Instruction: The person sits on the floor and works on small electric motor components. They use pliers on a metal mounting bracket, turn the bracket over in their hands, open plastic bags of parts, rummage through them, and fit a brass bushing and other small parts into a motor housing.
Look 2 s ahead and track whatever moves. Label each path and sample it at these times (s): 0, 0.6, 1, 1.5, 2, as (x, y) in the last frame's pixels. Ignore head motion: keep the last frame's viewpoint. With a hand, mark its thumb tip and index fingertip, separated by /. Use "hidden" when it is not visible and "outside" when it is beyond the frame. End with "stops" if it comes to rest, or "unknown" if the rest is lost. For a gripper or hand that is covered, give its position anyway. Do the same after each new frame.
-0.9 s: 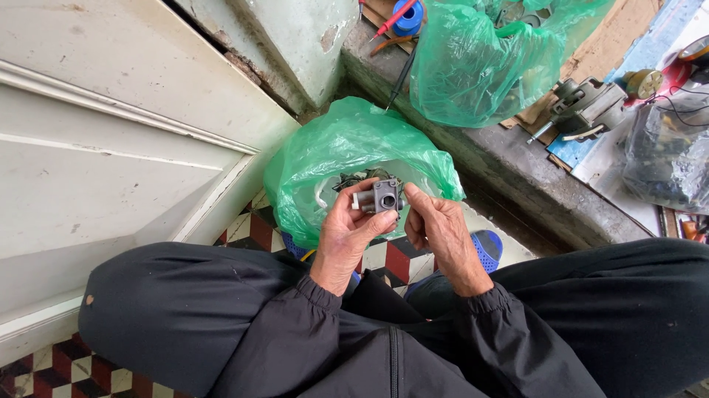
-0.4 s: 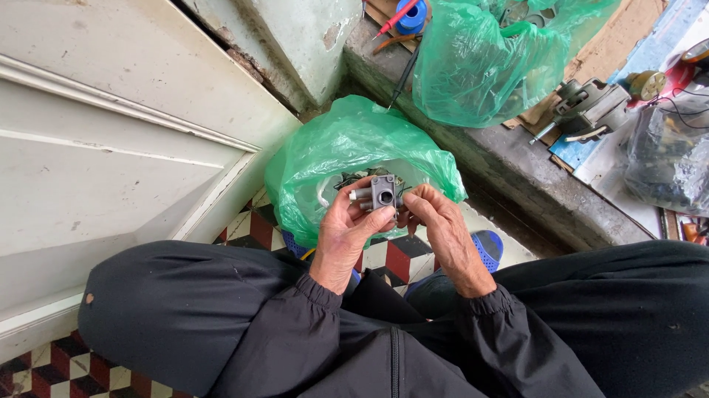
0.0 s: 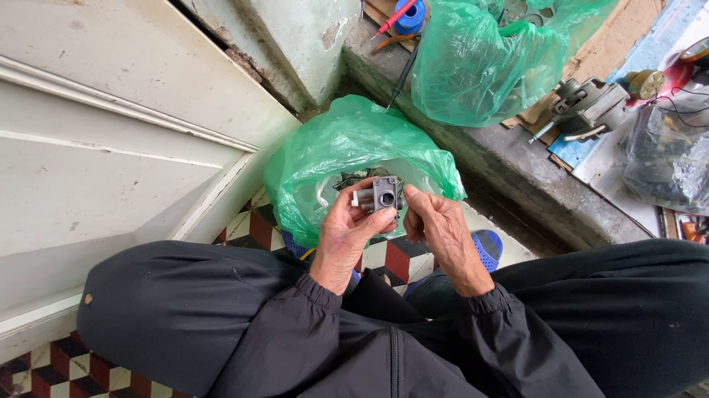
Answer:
right hand: (410, 188)/(415, 230) (407, 189)/(405, 215) (407, 197)/(404, 209) (402, 200)/(401, 205) (407, 190)/(405, 227)

